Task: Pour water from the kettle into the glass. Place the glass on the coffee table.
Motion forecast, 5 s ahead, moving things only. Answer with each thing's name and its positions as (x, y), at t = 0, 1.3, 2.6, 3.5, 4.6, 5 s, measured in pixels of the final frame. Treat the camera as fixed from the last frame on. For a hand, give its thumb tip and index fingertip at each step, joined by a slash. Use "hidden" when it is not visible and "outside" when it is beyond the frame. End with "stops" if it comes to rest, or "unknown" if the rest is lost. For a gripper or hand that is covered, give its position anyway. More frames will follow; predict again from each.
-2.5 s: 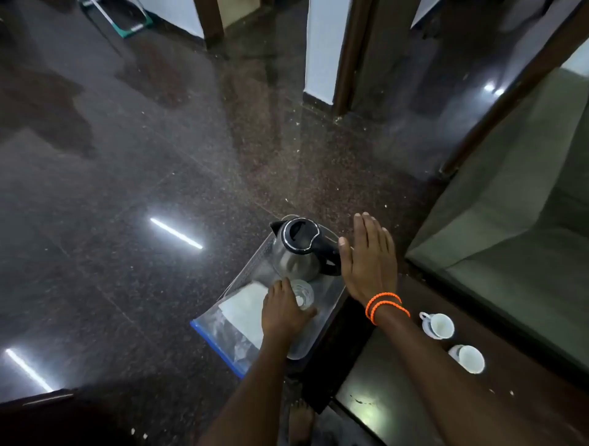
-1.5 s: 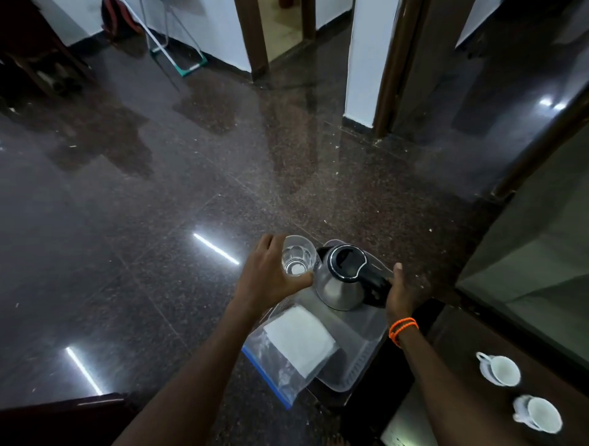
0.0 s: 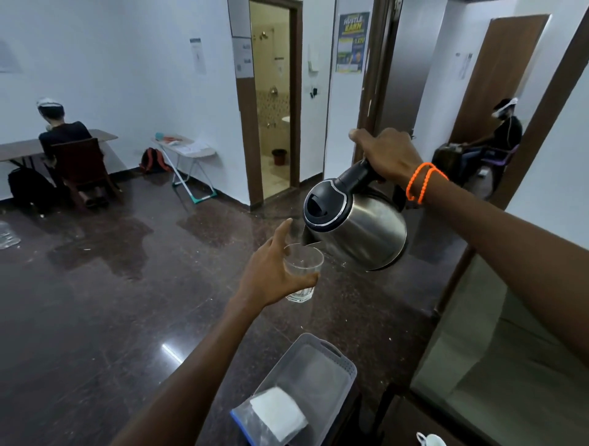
steel electric kettle: (357, 221) (366, 205) (343, 215) (326, 268) (316, 354) (313, 360)
clear drinking glass: (302, 272) (294, 293) (285, 283) (285, 294) (290, 357) (302, 357)
left hand: (320, 276)/(290, 217) (315, 296)/(278, 241) (304, 287)/(271, 243) (301, 303)/(272, 264) (302, 367)/(284, 334) (315, 370)/(299, 339)
right hand: (352, 129)/(370, 165) (326, 129)/(357, 149) (308, 154)/(336, 170) (354, 211)/(353, 231) (345, 343)/(338, 346) (347, 347)/(343, 347)

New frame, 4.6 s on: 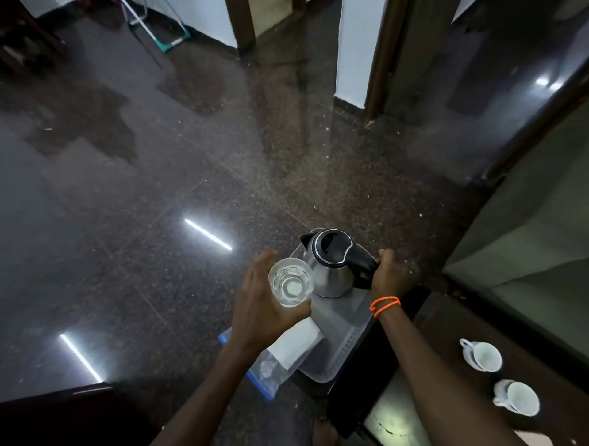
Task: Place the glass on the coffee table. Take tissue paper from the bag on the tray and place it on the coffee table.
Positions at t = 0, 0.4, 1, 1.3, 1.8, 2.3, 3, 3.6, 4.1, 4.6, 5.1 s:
clear drinking glass: (292, 282) (312, 283) (494, 319) outside outside outside stops
zip bag with blue seal: (283, 352) (283, 352) (283, 352) (283, 352) (283, 352) (283, 352) (283, 352) (283, 352) (274, 334) (301, 302) (403, 355)
left hand: (311, 306)/(277, 255) (332, 308)/(304, 264) (527, 366)/(498, 296) outside outside outside (587, 420)/(573, 378) (358, 346)/(342, 320) (257, 351)/(257, 336) (277, 284)/(290, 299) (410, 320)/(400, 313)
right hand: (381, 252)/(370, 260) (384, 257)/(378, 259) (498, 361)/(523, 314) outside outside (582, 424)/outside (584, 433)/outside (361, 366)/(362, 335) (290, 369)/(280, 349) (344, 321)/(324, 298) (425, 357)/(417, 306)

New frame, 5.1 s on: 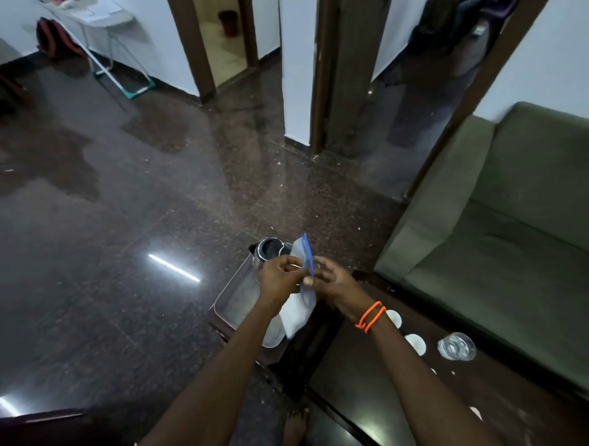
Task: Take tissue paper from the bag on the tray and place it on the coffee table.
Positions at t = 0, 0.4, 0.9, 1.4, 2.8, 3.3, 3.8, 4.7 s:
zip bag with blue seal: (299, 290) (326, 283) (340, 265) (362, 267) (458, 329) (498, 361) (454, 353) (444, 377)
white tissue sheet: hidden hidden hidden hidden (542, 341) outside (570, 369) (493, 391)
left hand: (305, 273)/(301, 270) (318, 264)/(322, 260) (300, 240)/(303, 247) (327, 252)/(343, 257) (447, 308)/(446, 316) (497, 349)/(499, 351) (454, 339)/(451, 341) (439, 357)/(446, 360)
right hand: (303, 281)/(304, 261) (355, 276)/(344, 278) (348, 271)/(345, 250) (396, 254)/(391, 251) (545, 322)/(552, 325) outside outside (510, 398)/(516, 399)

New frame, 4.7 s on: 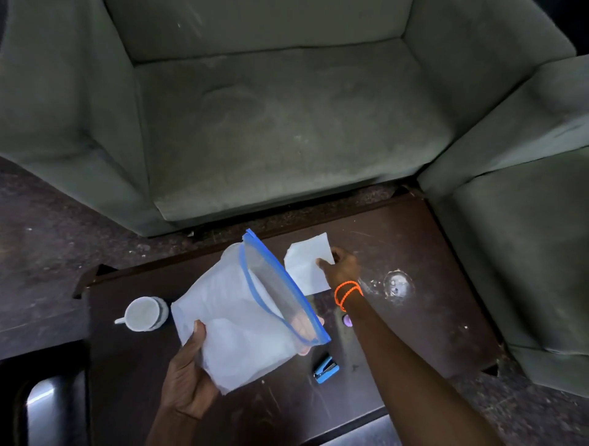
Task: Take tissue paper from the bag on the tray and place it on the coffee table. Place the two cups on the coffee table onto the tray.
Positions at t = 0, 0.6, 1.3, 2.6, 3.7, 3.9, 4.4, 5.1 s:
zip bag with blue seal: (248, 315) (354, 324) (408, 345) (389, 346) stops
white cup: (145, 315) (145, 315) (145, 315) (149, 314) outside outside outside outside
white cup: (194, 317) (194, 317) (194, 317) (193, 315) outside outside outside outside
left hand: (201, 323)/(220, 310) (327, 322)/(324, 308) (368, 344)/(359, 346) (149, 340)/(145, 296) outside outside outside outside
right hand: (319, 262)/(326, 256) (425, 289)/(401, 288) (420, 313)/(419, 309) (202, 338)/(187, 298) outside outside outside outside

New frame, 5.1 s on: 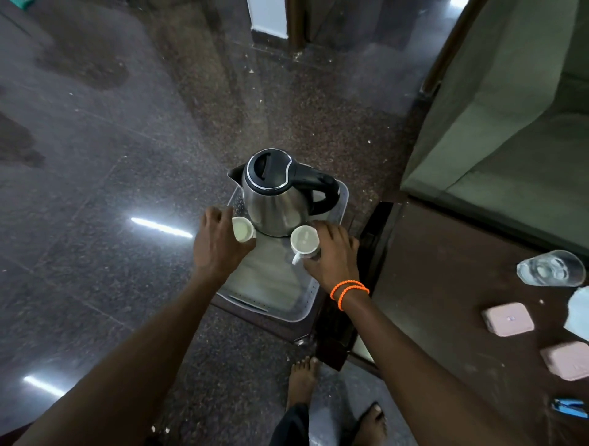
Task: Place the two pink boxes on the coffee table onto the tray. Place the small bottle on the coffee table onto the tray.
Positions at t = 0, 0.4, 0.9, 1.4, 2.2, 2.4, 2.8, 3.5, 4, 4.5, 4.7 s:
small pink box: (509, 319) (509, 319) (509, 319) (513, 326) (381, 250) (318, 244) (250, 260) (254, 276) (254, 276) (247, 270) (247, 270)
small pink box: (568, 360) (568, 360) (568, 360) (570, 354) (422, 260) (360, 251) (274, 264) (270, 287) (276, 286) stops
left hand: (254, 244)/(231, 218) (364, 270)/(353, 249) (521, 323)/(523, 294) (505, 336)/(541, 319) (393, 282)/(402, 233) (327, 278)/(333, 224) (253, 293)/(260, 236) (247, 300)/(258, 256) (255, 289)/(260, 251) (408, 290)/(412, 269) (484, 331)/(487, 315)
right hand: (304, 259)/(312, 229) (382, 275)/(398, 249) (528, 340)/(543, 323) (556, 365)/(588, 349) (415, 287)/(432, 247) (352, 281)/(365, 235) (270, 294)/(273, 250) (266, 300)/(270, 269) (276, 284)/(286, 262) (423, 314)/(437, 297) (503, 363)/(516, 346)

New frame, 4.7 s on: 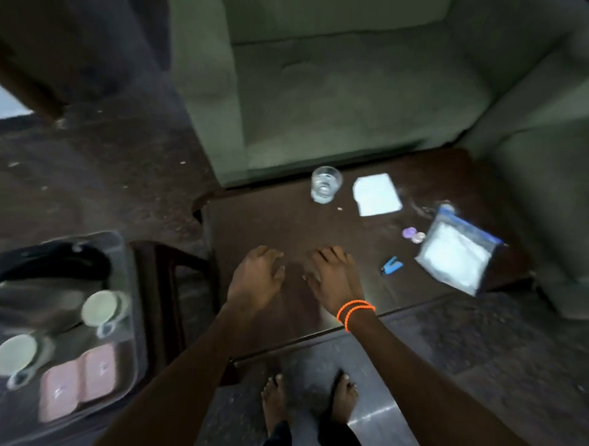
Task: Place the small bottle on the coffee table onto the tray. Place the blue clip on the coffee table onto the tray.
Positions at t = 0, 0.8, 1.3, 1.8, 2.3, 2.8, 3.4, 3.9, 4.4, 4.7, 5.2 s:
small purple bottle: (410, 233) (410, 233) (399, 229) (345, 223) (208, 259) (65, 382) (66, 396) (82, 390) (99, 385) hidden hidden
small beige bottle: (419, 237) (419, 236) (407, 231) (356, 221) (224, 252) (88, 355) (71, 374) (87, 369) (103, 363) hidden hidden
left hand: (281, 268)/(281, 253) (402, 231)/(408, 216) (395, 230)/(390, 230) (350, 221)/(347, 221) (217, 259)/(206, 262) (82, 376)/(79, 374) (84, 383)/(76, 378) (131, 335)/(112, 318) (325, 277)/(317, 264) (384, 271)/(376, 259) (393, 270)/(387, 262)
right hand: (309, 280)/(311, 260) (422, 236)/(422, 234) (405, 229)/(402, 226) (353, 225)/(348, 223) (228, 257)/(221, 247) (104, 351)/(86, 347) (89, 370)/(75, 361) (146, 323)/(134, 302) (338, 272)/(332, 253) (389, 265)/(394, 257) (393, 268)/(385, 256)

